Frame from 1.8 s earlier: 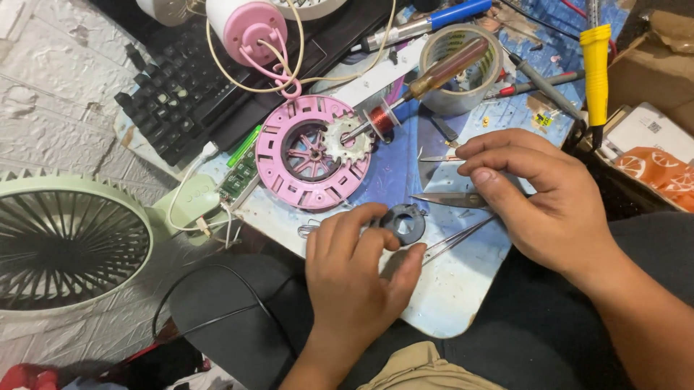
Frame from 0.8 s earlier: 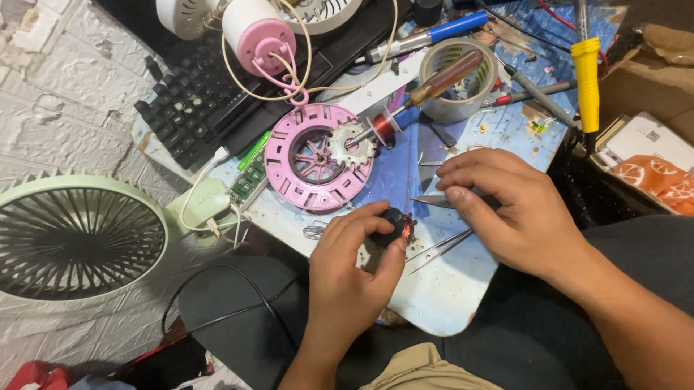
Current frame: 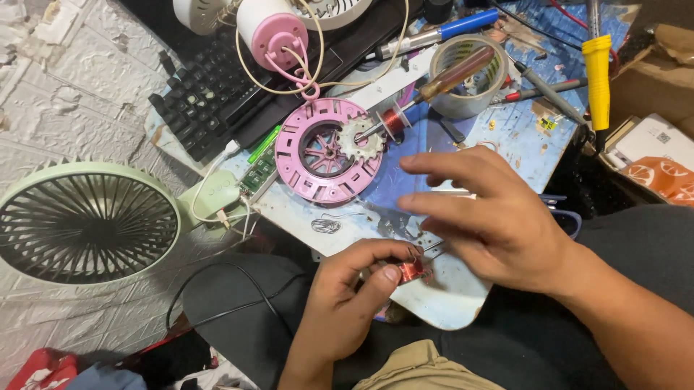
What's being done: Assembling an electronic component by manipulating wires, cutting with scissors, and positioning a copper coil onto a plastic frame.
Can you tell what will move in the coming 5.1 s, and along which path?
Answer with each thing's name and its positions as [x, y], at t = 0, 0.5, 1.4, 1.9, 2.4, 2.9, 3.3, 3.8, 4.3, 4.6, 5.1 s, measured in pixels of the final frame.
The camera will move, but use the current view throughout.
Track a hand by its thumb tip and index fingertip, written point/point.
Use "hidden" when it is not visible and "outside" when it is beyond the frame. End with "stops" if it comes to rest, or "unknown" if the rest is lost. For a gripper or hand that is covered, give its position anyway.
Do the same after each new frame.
black bobbin with copper coil: [406, 269] [395, 281] [382, 276] [387, 285] [384, 279] [372, 266] [376, 267] [383, 275] [384, 269] [386, 267] [395, 268]
left hand: [395, 266]/[412, 254] [381, 276]/[404, 266] [350, 256]/[390, 258] [357, 261]/[403, 269] [365, 268]/[394, 259] [357, 269]/[375, 246] [353, 263]/[380, 235] [361, 250]/[392, 242] [388, 295]/[396, 218] [400, 292]/[391, 215] [406, 290]/[403, 236]
right hand: [427, 223]/[401, 202] [430, 248]/[401, 244] [409, 252]/[403, 250] [408, 255]/[401, 257] [413, 256]/[404, 256] [420, 262]/[414, 265] [420, 256]/[417, 260] [423, 267]/[421, 275] [425, 257]/[420, 264] [427, 261]/[427, 269] [433, 255]/[430, 265]

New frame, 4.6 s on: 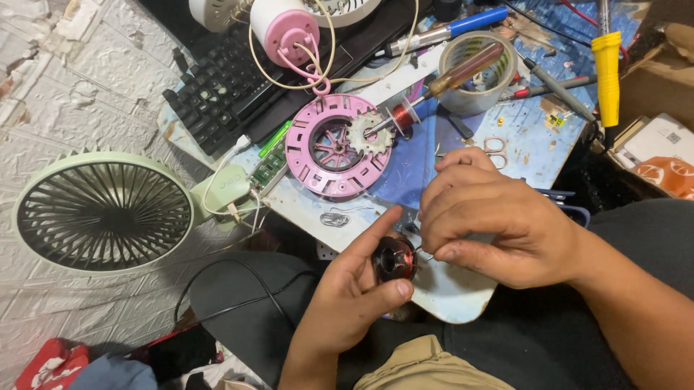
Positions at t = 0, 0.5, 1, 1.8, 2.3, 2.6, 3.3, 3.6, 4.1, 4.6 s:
black bobbin with copper coil: [395, 261] [403, 262] [410, 270] [363, 263] [335, 246] [325, 223] [360, 206] [369, 211] [381, 216] [399, 227]
left hand: [409, 285]/[399, 211] [414, 284]/[411, 231] [417, 300]/[413, 236] [368, 303]/[354, 224] [324, 289]/[326, 212] [330, 258]/[309, 199] [380, 229]/[345, 186] [372, 228]/[358, 191] [385, 226]/[371, 201] [401, 234]/[388, 209]
right hand: [437, 253]/[436, 261] [443, 247]/[439, 258] [437, 239]/[431, 243] [407, 246]/[391, 234] [406, 239]/[390, 231] [403, 249]/[391, 242] [416, 265]/[404, 259] [424, 265]/[410, 259] [429, 250]/[416, 246] [430, 222]/[421, 221]

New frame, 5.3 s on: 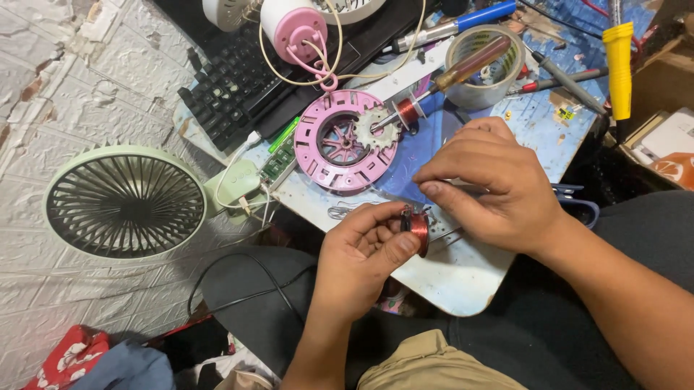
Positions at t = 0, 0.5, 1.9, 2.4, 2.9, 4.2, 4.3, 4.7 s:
black bobbin with copper coil: [415, 232] [415, 241] [367, 197] [390, 213] [430, 270] [446, 280] [451, 277] [468, 264]
left hand: [414, 239]/[407, 207] [408, 254]/[409, 211] [376, 216]/[348, 174] [395, 232]/[376, 185] [422, 300]/[425, 240] [444, 290]/[443, 285] [447, 283]/[452, 285] [471, 307]/[477, 307]
right hand: [423, 184]/[418, 184] [416, 195]/[408, 196] [404, 268]/[397, 257] [426, 250]/[415, 240] [439, 211]/[426, 205] [467, 241]/[440, 222] [498, 219]/[473, 203] [477, 284]/[457, 240]

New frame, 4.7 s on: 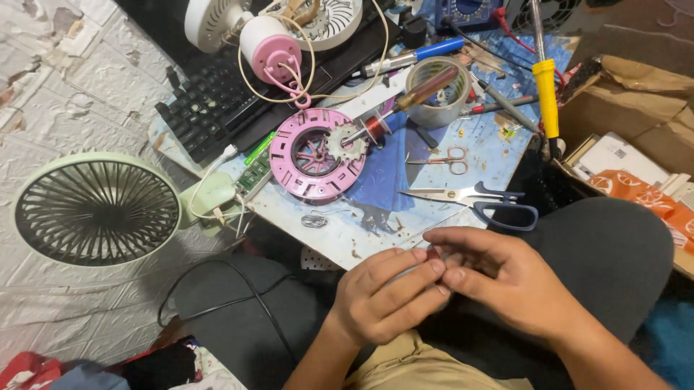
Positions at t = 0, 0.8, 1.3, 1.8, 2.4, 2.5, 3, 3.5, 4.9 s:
black bobbin with copper coil: [436, 256] [438, 273] [448, 278] [439, 289] [437, 285] [438, 284] [431, 278] [423, 265] [424, 254]
left hand: [439, 291]/[444, 290] [443, 305]/[412, 249] [450, 302]/[435, 257] [441, 307]/[428, 270] [411, 292]/[426, 273] [414, 291]/[427, 271] [438, 297]/[434, 281] [423, 286]/[433, 288] [423, 276]/[408, 235]
right hand: [445, 275]/[427, 237] [454, 293]/[462, 231] [462, 300]/[471, 234] [423, 245]/[418, 213] [420, 236]/[417, 207] [418, 237]/[417, 209] [420, 236]/[421, 212] [434, 272]/[423, 228] [437, 277]/[433, 217]

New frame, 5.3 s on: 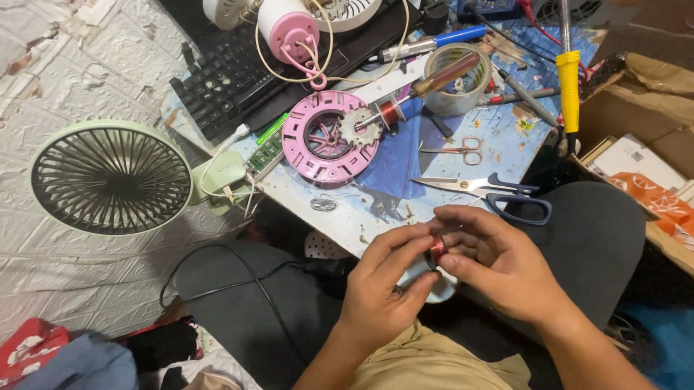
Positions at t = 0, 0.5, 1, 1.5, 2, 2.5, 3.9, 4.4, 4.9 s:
left hand: [432, 268]/[432, 240] [433, 265]/[422, 221] [430, 270]/[422, 225] [433, 268]/[419, 228] [431, 269]/[413, 217] [434, 268]/[425, 232] [431, 263]/[430, 227] [433, 266]/[424, 224] [435, 269]/[420, 222]
right hand: [444, 260]/[438, 213] [448, 269]/[453, 209] [448, 265]/[447, 207] [447, 268]/[441, 210] [441, 266]/[441, 211] [453, 254]/[441, 215] [452, 264]/[448, 212] [445, 260]/[444, 206] [445, 258]/[446, 201]

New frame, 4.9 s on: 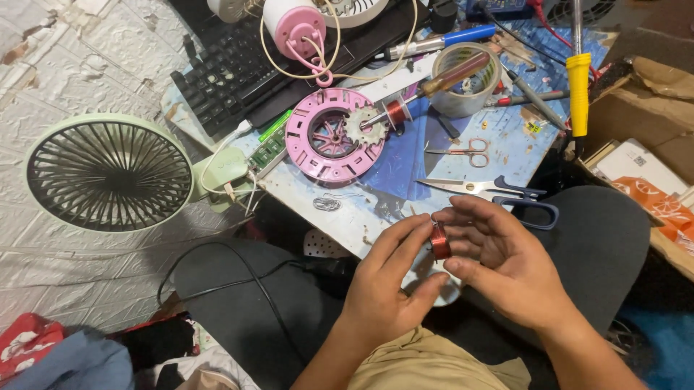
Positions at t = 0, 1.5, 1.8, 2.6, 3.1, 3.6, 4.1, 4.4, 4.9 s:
left hand: [441, 272]/[428, 224] [436, 264]/[428, 218] [430, 264]/[427, 220] [432, 266]/[431, 220] [442, 259]/[430, 212] [436, 265]/[430, 218] [439, 263]/[421, 212] [435, 262]/[423, 215] [440, 267]/[432, 215]
right hand: [450, 261]/[453, 203] [451, 265]/[457, 204] [454, 260]/[451, 206] [458, 257]/[453, 209] [455, 263]/[467, 199] [452, 256]/[451, 207] stops

